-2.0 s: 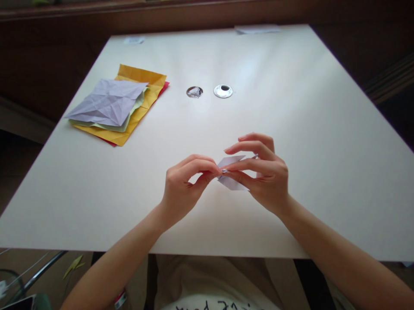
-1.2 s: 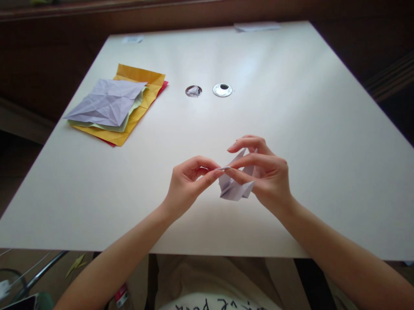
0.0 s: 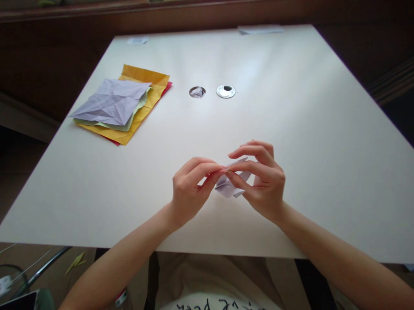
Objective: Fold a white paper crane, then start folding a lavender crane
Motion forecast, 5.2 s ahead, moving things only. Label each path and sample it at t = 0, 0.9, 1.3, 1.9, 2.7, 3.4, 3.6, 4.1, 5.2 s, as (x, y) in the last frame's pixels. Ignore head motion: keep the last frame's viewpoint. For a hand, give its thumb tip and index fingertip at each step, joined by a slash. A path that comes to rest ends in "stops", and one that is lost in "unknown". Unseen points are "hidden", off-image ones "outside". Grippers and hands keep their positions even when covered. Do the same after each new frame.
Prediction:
white paper crane: (231, 181) (224, 160) (218, 159) (222, 157) (223, 160) (229, 171) (230, 173) (229, 171) (229, 177)
left hand: (224, 171)/(227, 172) (214, 158)/(213, 157) (213, 160)/(214, 162) (213, 157)/(215, 160) (216, 159)/(215, 160) (224, 169)/(223, 172) (224, 173)/(223, 174) (220, 169)/(219, 173) (226, 176)/(227, 179)
right hand: (228, 170)/(227, 175) (240, 155)/(248, 132) (224, 160)/(224, 163) (233, 160)/(231, 159) (242, 161)/(234, 161) (242, 150)/(244, 159) (242, 144)/(241, 134) (239, 161)/(234, 144) (236, 164)/(228, 169)

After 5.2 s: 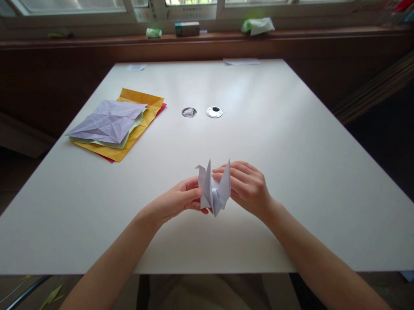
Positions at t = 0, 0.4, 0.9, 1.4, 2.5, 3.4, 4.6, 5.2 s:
white paper crane: (215, 191) (201, 183) (208, 184) (208, 185) (213, 172) (208, 175) (206, 174) (204, 171)
left hand: (212, 190)/(213, 193) (198, 174)/(202, 185) (211, 192)/(219, 188) (211, 192)/(217, 192) (191, 166)/(212, 180) (208, 182)/(208, 186) (205, 178)/(205, 182) (205, 181)/(202, 185)
right hand: (221, 179)/(214, 184) (218, 184)/(217, 185) (220, 187)/(221, 188) (216, 187)/(216, 185) (229, 169)/(227, 180) (211, 183)/(211, 194) (210, 198)/(210, 195) (216, 184)/(216, 183)

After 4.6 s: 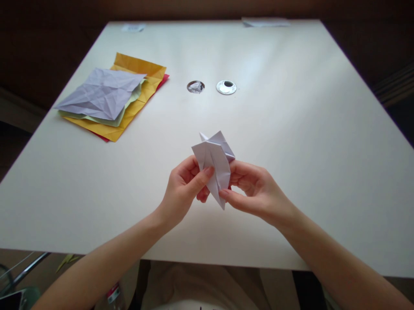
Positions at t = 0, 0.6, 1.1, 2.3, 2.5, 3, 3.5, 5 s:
white paper crane: (215, 161) (213, 157) (214, 157) (212, 158) (211, 158) (216, 159) (221, 161) (202, 152)
left hand: (213, 167)/(214, 171) (213, 170)/(209, 175) (214, 180)/(210, 186) (216, 171)/(216, 179) (215, 166)/(216, 177) (217, 169)/(217, 181) (217, 169)/(215, 180) (198, 160)/(196, 173)
right hand: (218, 192)/(219, 189) (226, 174)/(228, 174) (226, 174)/(226, 176) (226, 174)/(221, 176) (224, 177)/(219, 180) (225, 172)/(234, 163) (226, 168)/(221, 167) (212, 178)/(209, 180)

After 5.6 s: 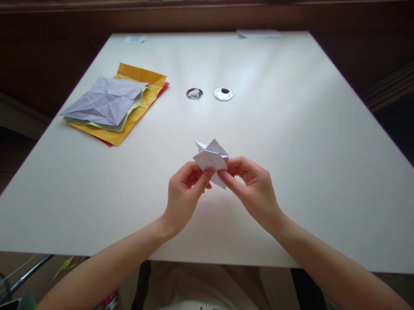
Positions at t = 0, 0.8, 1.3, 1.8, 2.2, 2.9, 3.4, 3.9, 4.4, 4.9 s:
white paper crane: (212, 159) (207, 154) (228, 166) (227, 172) (236, 187) (227, 174) (229, 174) (228, 181) (225, 172) (230, 177)
left hand: (213, 171)/(210, 173) (210, 168)/(217, 162) (208, 161)/(218, 152) (206, 163)/(217, 167) (222, 181)/(225, 177) (218, 176)/(221, 176) (220, 174)/(226, 173) (218, 181)/(222, 183) (214, 172)/(217, 171) (219, 175)/(224, 177)
right hand: (220, 172)/(219, 171) (230, 171)/(219, 170) (258, 168)/(252, 182) (254, 170)/(245, 186) (257, 167)/(258, 182) (250, 162)/(247, 149) (242, 163)/(240, 168) (241, 154)/(237, 144) (231, 166)/(224, 154) (231, 168)/(222, 167)

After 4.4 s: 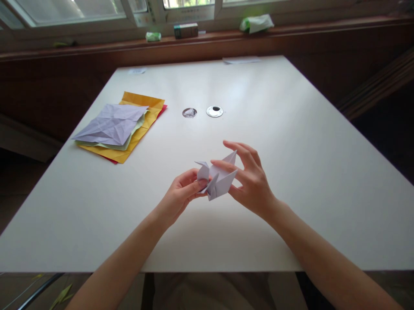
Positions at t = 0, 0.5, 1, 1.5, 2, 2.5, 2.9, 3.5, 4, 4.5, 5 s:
white paper crane: (216, 180) (220, 184) (217, 191) (212, 193) (212, 195) (211, 197) (210, 182) (198, 173) (201, 175) (209, 186) (207, 186)
left hand: (206, 180)/(209, 180) (211, 183)/(215, 184) (209, 191)/(219, 191) (202, 196)/(213, 193) (203, 200)/(213, 196) (201, 203)/(211, 200) (198, 178)/(204, 178) (192, 172)/(198, 168) (193, 171)/(197, 170) (201, 185)/(207, 185) (202, 188)/(209, 186)
right hand: (221, 174)/(214, 164) (221, 176)/(213, 175) (229, 168)/(215, 169) (224, 177)/(227, 193) (224, 185)/(242, 199) (229, 193)/(252, 201) (227, 179)/(242, 196) (227, 177)/(213, 176) (225, 177)/(223, 182) (226, 173)/(226, 175) (224, 172)/(224, 179)

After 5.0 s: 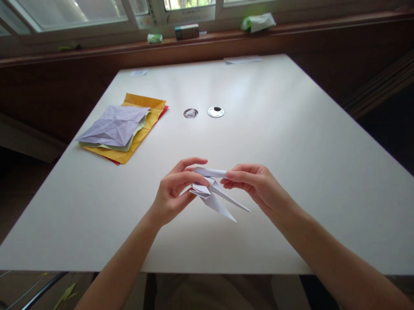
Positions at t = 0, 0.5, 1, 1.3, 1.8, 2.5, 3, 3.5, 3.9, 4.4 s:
white paper crane: (208, 187) (210, 186) (211, 186) (216, 186) (213, 173) (206, 172) (207, 173) (213, 184) (214, 180) (205, 178)
left hand: (203, 189)/(210, 187) (202, 188)/(208, 185) (203, 187)/(209, 183) (206, 186)/(214, 183) (200, 175)/(205, 172) (194, 175)/(203, 171) (197, 178)/(204, 172) (203, 186)/(213, 182) (204, 184)/(210, 178) (198, 168)/(202, 166)
right hand: (226, 173)/(226, 180) (226, 174)/(229, 182) (225, 171)/(227, 178) (227, 170)/(231, 179) (234, 163)/(231, 165) (223, 174)/(216, 185) (221, 174)/(212, 190) (214, 188)/(205, 194) (215, 187)/(210, 184) (214, 193)/(210, 191)

